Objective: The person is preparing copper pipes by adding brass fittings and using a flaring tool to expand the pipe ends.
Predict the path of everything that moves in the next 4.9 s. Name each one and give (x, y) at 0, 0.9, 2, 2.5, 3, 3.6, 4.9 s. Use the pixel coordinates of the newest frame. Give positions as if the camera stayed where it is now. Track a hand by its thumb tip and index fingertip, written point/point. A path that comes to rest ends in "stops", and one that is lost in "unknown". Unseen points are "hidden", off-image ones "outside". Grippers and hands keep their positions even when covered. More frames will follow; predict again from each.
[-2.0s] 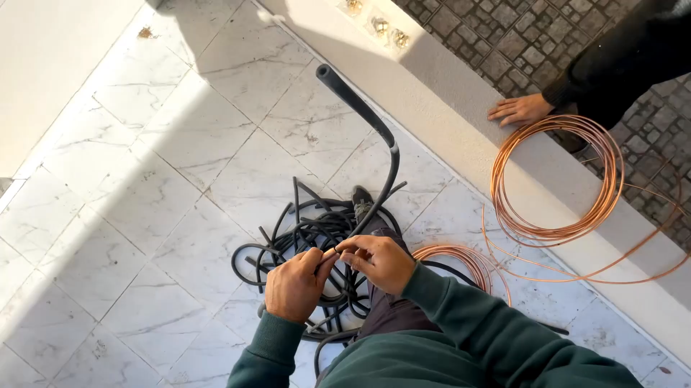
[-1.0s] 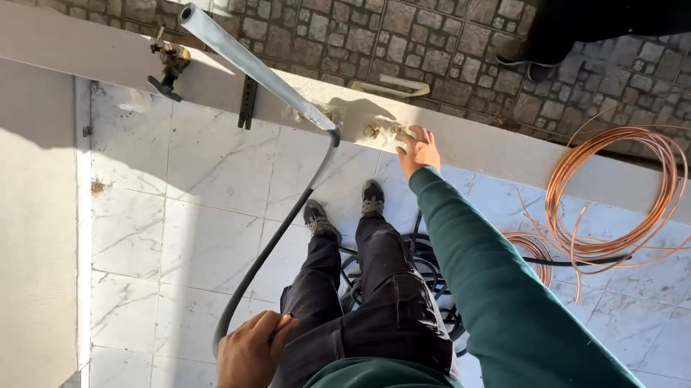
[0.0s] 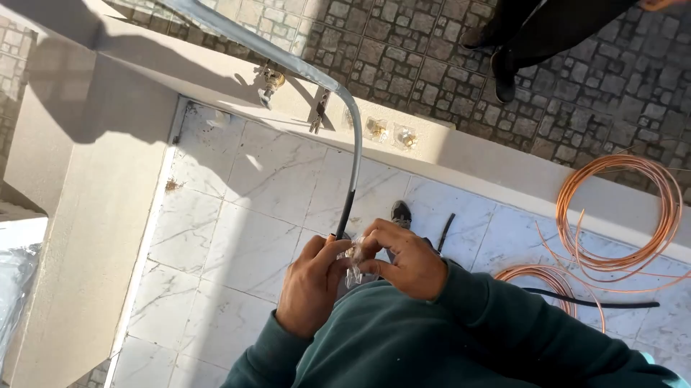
copper pipe in grey-black foam insulation: (356, 167) (452, 278) (387, 223) (392, 197) (424, 171) (417, 142) (417, 215)
small clear bag of brass fittings: (354, 262) (340, 346) (335, 308) (361, 288) (404, 256) (442, 155) (474, 188)
brass flare nut: hidden hidden hidden hidden (425, 244) hidden (327, 289)
left hand: (346, 258)/(350, 244) (319, 349)/(322, 341) (344, 307)/(341, 284) (363, 296)/(360, 266) (399, 265)/(398, 245) (387, 232)/(375, 226) (339, 305)/(325, 267)
right hand: (360, 269)/(367, 254) (362, 340)/(366, 339) (349, 318)/(343, 296) (376, 304)/(375, 284) (427, 251)/(435, 247) (449, 156)/(458, 157) (329, 306)/(330, 282)

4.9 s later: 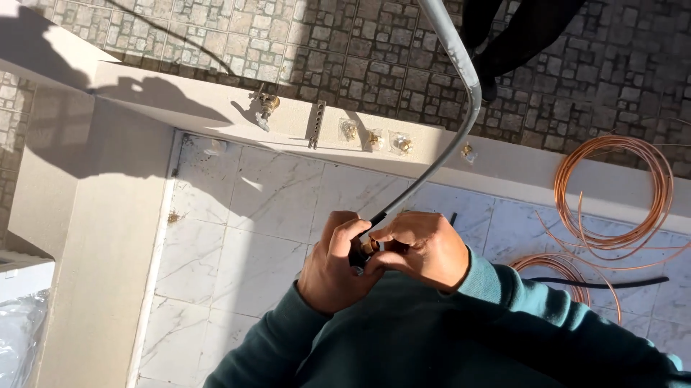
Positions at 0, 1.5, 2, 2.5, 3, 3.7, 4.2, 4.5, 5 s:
copper pipe in grey-black foam insulation: (441, 162) (436, 224) (459, 203) (427, 143) (418, 115) (516, 187) (475, 297) (626, 363) (625, 327)
brass flare nut: (369, 247) hidden hidden hidden hidden (276, 176) hidden hidden hidden
steel flaring bar with holes: (316, 124) (316, 124) (316, 124) (316, 124) (343, 135) (333, 149) (332, 243) (409, 290) (405, 286)
left hand: (383, 261)/(365, 224) (343, 303)/(335, 292) (310, 280)/(301, 275) (325, 234)/(315, 232) (318, 188)/(307, 182) (290, 183)/(282, 179) (300, 229)/(309, 218) (374, 279)/(373, 256) (350, 296)/(361, 259)
right hand: (374, 263)/(372, 239) (352, 301)/(344, 295) (383, 198)/(390, 192) (336, 147)/(350, 148) (340, 152)/(350, 155) (333, 186)/(334, 173) (319, 263)/(321, 229) (389, 307)/(389, 257) (381, 319)/(388, 254)

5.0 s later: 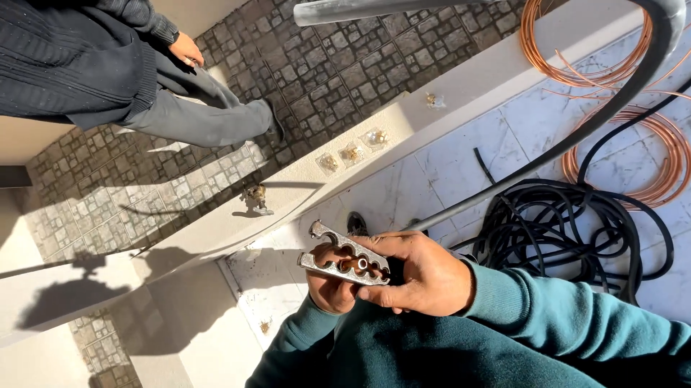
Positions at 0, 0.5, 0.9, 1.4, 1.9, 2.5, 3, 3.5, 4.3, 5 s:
copper pipe in grey-black foam insulation: (578, 137) (566, 142) (546, 131) (534, 133) (525, 137) (486, 147) (501, 157) (537, 173) (414, 171) (300, 126)
steel flaring bar with holes: (348, 260) (343, 260) (346, 257) (349, 256) (351, 253) (357, 259) (342, 238) (340, 231) (281, 266) (199, 214)
flaring tool yoke with screw handle: (257, 197) (257, 197) (257, 197) (257, 197) (257, 197) (257, 197) (257, 197) (257, 197) (257, 197) (267, 183)
left hand: (355, 293)/(350, 258) (354, 282)/(361, 267) (357, 279)/(359, 260) (359, 285)/(364, 259) (362, 281)/(364, 256) (343, 240)/(346, 241) (294, 186)/(318, 218) (283, 184)/(309, 213) (290, 269)/(314, 273) (207, 236)/(237, 236)
right hand: (368, 295)/(344, 242) (364, 293)/(337, 247) (365, 286)/(336, 247) (370, 281)/(342, 246) (370, 280)/(344, 245) (368, 287)/(371, 261) (346, 265)/(358, 243) (339, 253)/(356, 233) (316, 228)/(332, 225) (279, 198)/(283, 201)

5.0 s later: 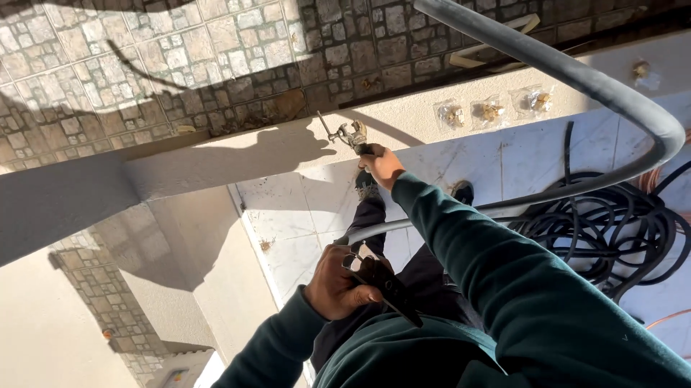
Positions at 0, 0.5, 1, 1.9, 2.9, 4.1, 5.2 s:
copper pipe in grey-black foam insulation: (572, 191) outside outside outside outside outside outside
steel flaring bar with holes: (385, 286) (453, 336) outside outside outside outside outside
flaring tool yoke with screw handle: (356, 139) outside outside outside outside outside outside
left hand: (377, 305)/(384, 279) (447, 352)/(447, 314) outside/(530, 380) (486, 340)/(502, 366) outside/(524, 380) (520, 387)/(522, 358) (476, 333)/(490, 353)
right hand: (363, 160)/(362, 162) outside/(518, 334) outside/(581, 383) outside/(606, 379) outside outside outside

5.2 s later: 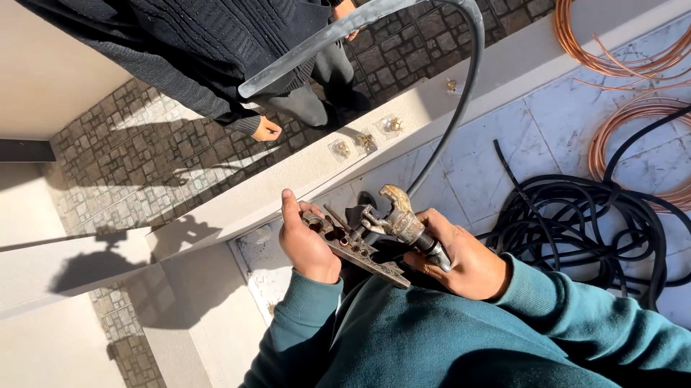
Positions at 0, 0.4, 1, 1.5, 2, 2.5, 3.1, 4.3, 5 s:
copper pipe in grey-black foam insulation: (456, 119) (438, 118) (404, 121) (409, 114) (375, 112) (410, 105) (408, 141) (443, 145) (449, 116)
steel flaring bar with holes: (354, 250) (346, 240) (334, 221) (339, 232) (339, 230) (359, 247) (374, 241) (386, 255) (397, 271)
flaring tool yoke with screw handle: (404, 224) (433, 199) (420, 252) (411, 256) (399, 257) (374, 261) (399, 269) (424, 268) (433, 281)
left hand: (283, 195)/(309, 215) (266, 190)/(295, 208) (248, 182)/(278, 197) (259, 183)/(293, 200) (271, 179)/(308, 202) (312, 192)/(336, 215) (386, 253)/(367, 218) (400, 279)/(387, 225) (416, 303)/(402, 243)
right hand: (409, 261)/(406, 231) (451, 237)/(447, 208) (491, 238)/(445, 237) (464, 233)/(425, 247) (453, 239)/(413, 242) (424, 239)/(385, 236) (461, 243)/(424, 245) (445, 286)/(440, 254) (461, 304)/(455, 270)

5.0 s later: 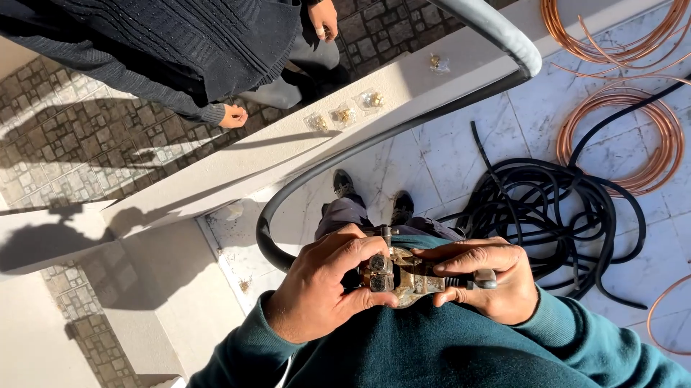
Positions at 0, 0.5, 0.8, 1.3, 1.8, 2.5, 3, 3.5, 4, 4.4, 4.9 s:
copper pipe in grey-black foam insulation: (437, 112) (440, 170) (431, 168) (427, 178) (436, 169) (444, 171) (454, 177) (462, 182) (446, 175) (458, 177) (447, 165)
steel flaring bar with holes: (379, 273) (394, 236) (390, 235) (390, 232) (392, 229) (396, 257) (387, 258) (385, 256) (389, 257) (371, 258) (364, 252)
flaring tool yoke with screw handle: (415, 280) (418, 257) (414, 256) (413, 246) (416, 252) (421, 273) (414, 274) (415, 271) (415, 268) (405, 269) (404, 266)
left hand: (397, 305)/(385, 244) (371, 263)/(376, 242) (372, 265)/(369, 242) (367, 252)/(368, 236) (374, 268)/(362, 242) (375, 281)/(369, 258) (356, 276)/(356, 263) (367, 269)/(358, 260) (368, 273)/(354, 259) (351, 269)/(343, 262) (346, 262)/(340, 252)
right hand: (442, 304)/(436, 270) (443, 277)/(444, 246) (439, 275)/(441, 247) (436, 263)/(439, 238) (440, 270)/(441, 242) (449, 295)/(447, 263) (442, 295)/(441, 263) (444, 293)/(441, 260) (438, 288)/(446, 265) (422, 276)/(413, 257) (433, 304)/(385, 245)

